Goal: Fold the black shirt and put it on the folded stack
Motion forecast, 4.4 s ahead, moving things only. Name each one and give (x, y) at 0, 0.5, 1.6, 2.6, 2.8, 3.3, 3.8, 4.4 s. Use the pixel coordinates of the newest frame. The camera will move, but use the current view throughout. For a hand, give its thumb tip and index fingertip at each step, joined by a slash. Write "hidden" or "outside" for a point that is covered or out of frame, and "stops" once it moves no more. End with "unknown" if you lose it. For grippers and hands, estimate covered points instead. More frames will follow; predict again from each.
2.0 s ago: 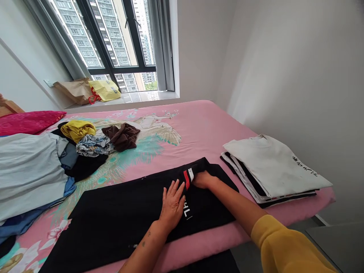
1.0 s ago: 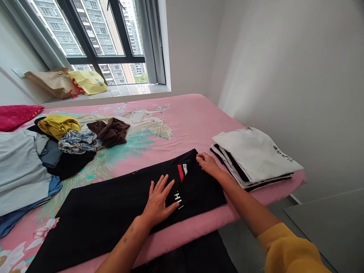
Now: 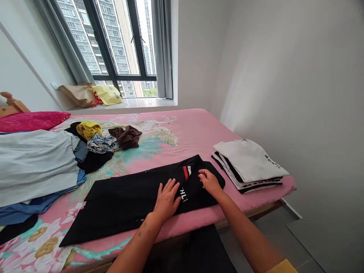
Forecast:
black shirt: (147, 196) (149, 196) (168, 197) (159, 202) (160, 199) (163, 200) (158, 195) (146, 198)
left hand: (176, 197)/(179, 183) (175, 193)/(182, 182) (92, 230)/(86, 219) (91, 233)/(85, 222) (91, 234)/(84, 222) (84, 224)/(78, 220) (87, 215)/(88, 208) (174, 186)/(173, 173)
right hand: (202, 174)/(199, 172) (192, 164)/(193, 168) (120, 208)/(120, 195) (99, 195)/(101, 186) (93, 210)/(96, 196) (124, 259)/(114, 260) (174, 227)/(168, 223) (201, 168)/(200, 166)

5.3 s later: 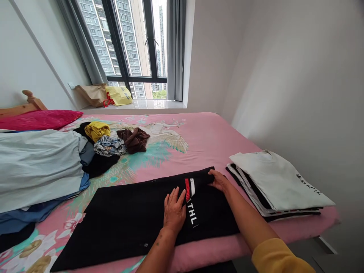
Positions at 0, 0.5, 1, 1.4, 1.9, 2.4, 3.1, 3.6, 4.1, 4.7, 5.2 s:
black shirt: (152, 215) (151, 214) (151, 215) (152, 214) (152, 214) (154, 213) (154, 214) (158, 215) (168, 220) (166, 220) (159, 221)
left hand: (181, 202)/(185, 189) (183, 202)/(186, 190) (182, 201)/(185, 189) (183, 201)/(185, 189) (186, 199)/(185, 188) (190, 193)/(192, 184) (189, 189)/(189, 182) (120, 205)/(115, 196) (54, 252)/(66, 238) (57, 258)/(70, 242) (58, 255)/(70, 240)
right hand: (207, 171)/(207, 171) (207, 170)/(206, 168) (207, 170)/(207, 167) (205, 182)/(204, 180) (213, 179)/(209, 177) (217, 176)/(209, 172) (198, 186)/(196, 176) (158, 253)/(158, 228) (109, 239)/(112, 218) (164, 221)/(153, 202) (166, 226)/(162, 204)

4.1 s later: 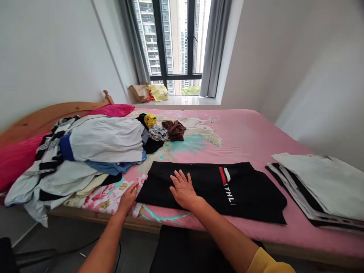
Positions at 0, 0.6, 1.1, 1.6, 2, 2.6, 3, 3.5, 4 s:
right hand: (171, 187)/(171, 176) (203, 190)/(194, 176) (206, 193)/(204, 177) (207, 190)/(201, 180) (157, 184)/(159, 172) (154, 181)/(155, 171) (146, 194)/(147, 181) (151, 200)/(147, 194) (158, 185)/(158, 172)

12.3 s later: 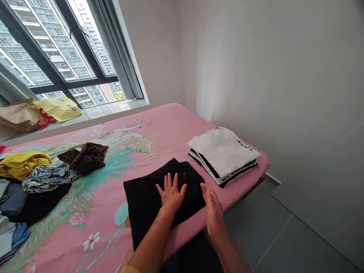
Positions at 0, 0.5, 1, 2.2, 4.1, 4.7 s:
black shirt: (164, 199) (162, 203) (162, 204) (161, 207) (153, 217) (155, 225)
left hand: (184, 185)/(176, 174) (141, 191)/(139, 183) (153, 202)/(151, 187) (136, 211)/(138, 210) (126, 259)/(129, 250) (123, 236)/(125, 236)
right hand: (206, 191)/(199, 184) (166, 187)/(167, 177) unknown

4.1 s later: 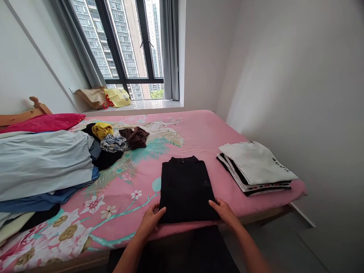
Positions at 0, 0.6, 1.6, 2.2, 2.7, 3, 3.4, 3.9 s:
black shirt: (186, 190) (186, 196) (184, 181) (183, 177) (183, 177) (184, 178) (184, 180) (185, 181)
left hand: (167, 207)/(166, 205) (166, 192)/(165, 194) (161, 167)/(164, 164) (163, 167)/(165, 167) (163, 166)/(163, 169) (161, 167)/(160, 170) stops
right hand: (208, 201)/(208, 200) (209, 188)/(211, 193) (203, 158)/(201, 161) (203, 158)/(202, 164) (202, 161)/(208, 166) (203, 158)/(206, 164) (202, 161)/(205, 167) (202, 163)/(205, 167)

